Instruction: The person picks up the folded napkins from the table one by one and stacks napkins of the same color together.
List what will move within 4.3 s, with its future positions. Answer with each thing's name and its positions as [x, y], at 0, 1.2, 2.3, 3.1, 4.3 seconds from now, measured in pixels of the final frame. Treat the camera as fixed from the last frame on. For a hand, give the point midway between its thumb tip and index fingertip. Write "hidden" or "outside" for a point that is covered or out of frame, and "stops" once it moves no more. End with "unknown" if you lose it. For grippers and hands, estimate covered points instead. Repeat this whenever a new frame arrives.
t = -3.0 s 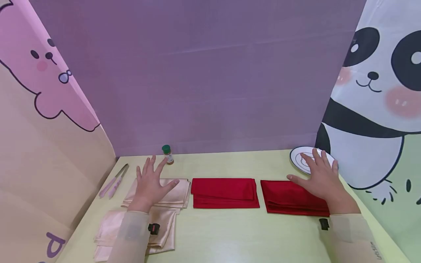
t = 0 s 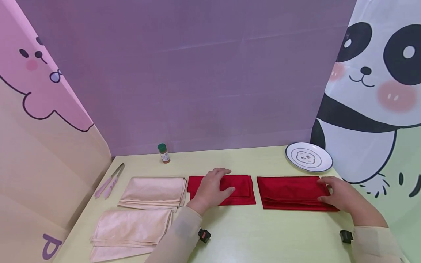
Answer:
folded red napkin: [295, 194] [298, 206] [298, 208] stops
left hand: [239, 177] [253, 188] [263, 188] [265, 189] [267, 191]
right hand: [322, 189] [324, 199] [324, 192] [325, 194] [328, 196]

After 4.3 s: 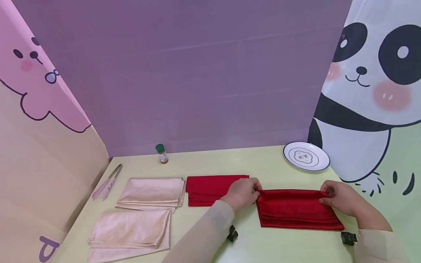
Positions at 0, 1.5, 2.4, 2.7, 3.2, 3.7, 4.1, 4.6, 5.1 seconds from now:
folded red napkin: [297, 209] [296, 204] [296, 202] [297, 201] [297, 199] [296, 197] [292, 194] [288, 189] [282, 184]
left hand: [265, 190] [270, 187] [272, 187] [272, 187] [272, 185] [271, 184] [267, 182] [261, 178] [255, 175]
right hand: [325, 194] [325, 192] [324, 192] [323, 192] [323, 190] [322, 188] [319, 184] [315, 181] [309, 175]

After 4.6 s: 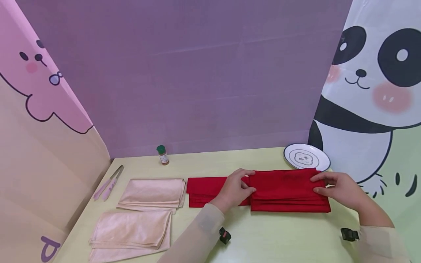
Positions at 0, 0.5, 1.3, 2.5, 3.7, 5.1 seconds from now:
folded red napkin: [288, 191] [282, 186] [268, 181] [245, 175] [231, 175] [223, 179]
left hand: [262, 179] [256, 176] [244, 173] [221, 169] [208, 168] [203, 172]
right hand: [315, 183] [310, 177] [299, 171] [277, 166] [264, 166] [256, 172]

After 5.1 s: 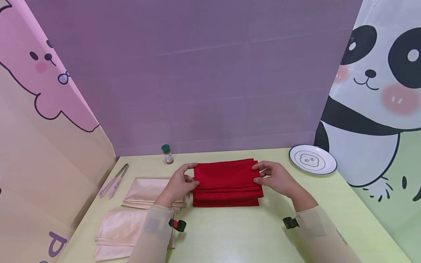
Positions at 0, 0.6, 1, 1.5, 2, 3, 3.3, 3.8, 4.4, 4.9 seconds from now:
folded red napkin: [227, 180] [225, 183] [225, 186] stops
left hand: [207, 172] [206, 176] [206, 177] [206, 179] [206, 180] [206, 182] [206, 182] [207, 183] [206, 183] [207, 179]
right hand: [260, 173] [257, 178] [256, 180] [256, 182] [255, 183] [256, 183] [256, 183] [257, 184] [257, 184] [257, 181]

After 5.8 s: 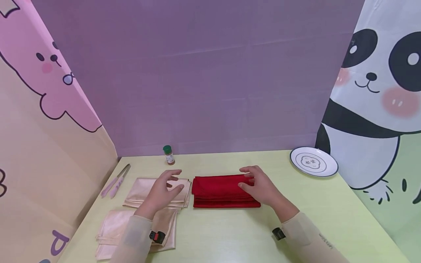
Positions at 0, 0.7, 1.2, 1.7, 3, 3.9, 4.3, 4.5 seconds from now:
left hand: [192, 176] [169, 182] [154, 188] [138, 193] [125, 208] [127, 214] stops
right hand: [246, 176] [227, 182] [215, 187] [205, 193] [192, 205] [193, 209] stops

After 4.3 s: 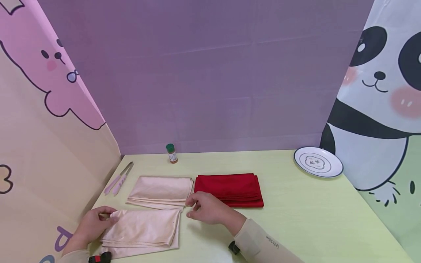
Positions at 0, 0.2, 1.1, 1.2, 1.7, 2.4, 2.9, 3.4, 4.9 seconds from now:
folded cream satin napkin: [141, 232] [141, 232] [152, 228] [153, 228] [158, 228] [160, 230] [161, 225] [161, 221] [164, 214]
left hand: [130, 213] [130, 211] [137, 204] [139, 203] [143, 202] stops
right hand: [196, 208] [196, 207] [195, 212] [195, 213] [197, 217] [203, 219] [202, 210] [201, 202] [202, 201]

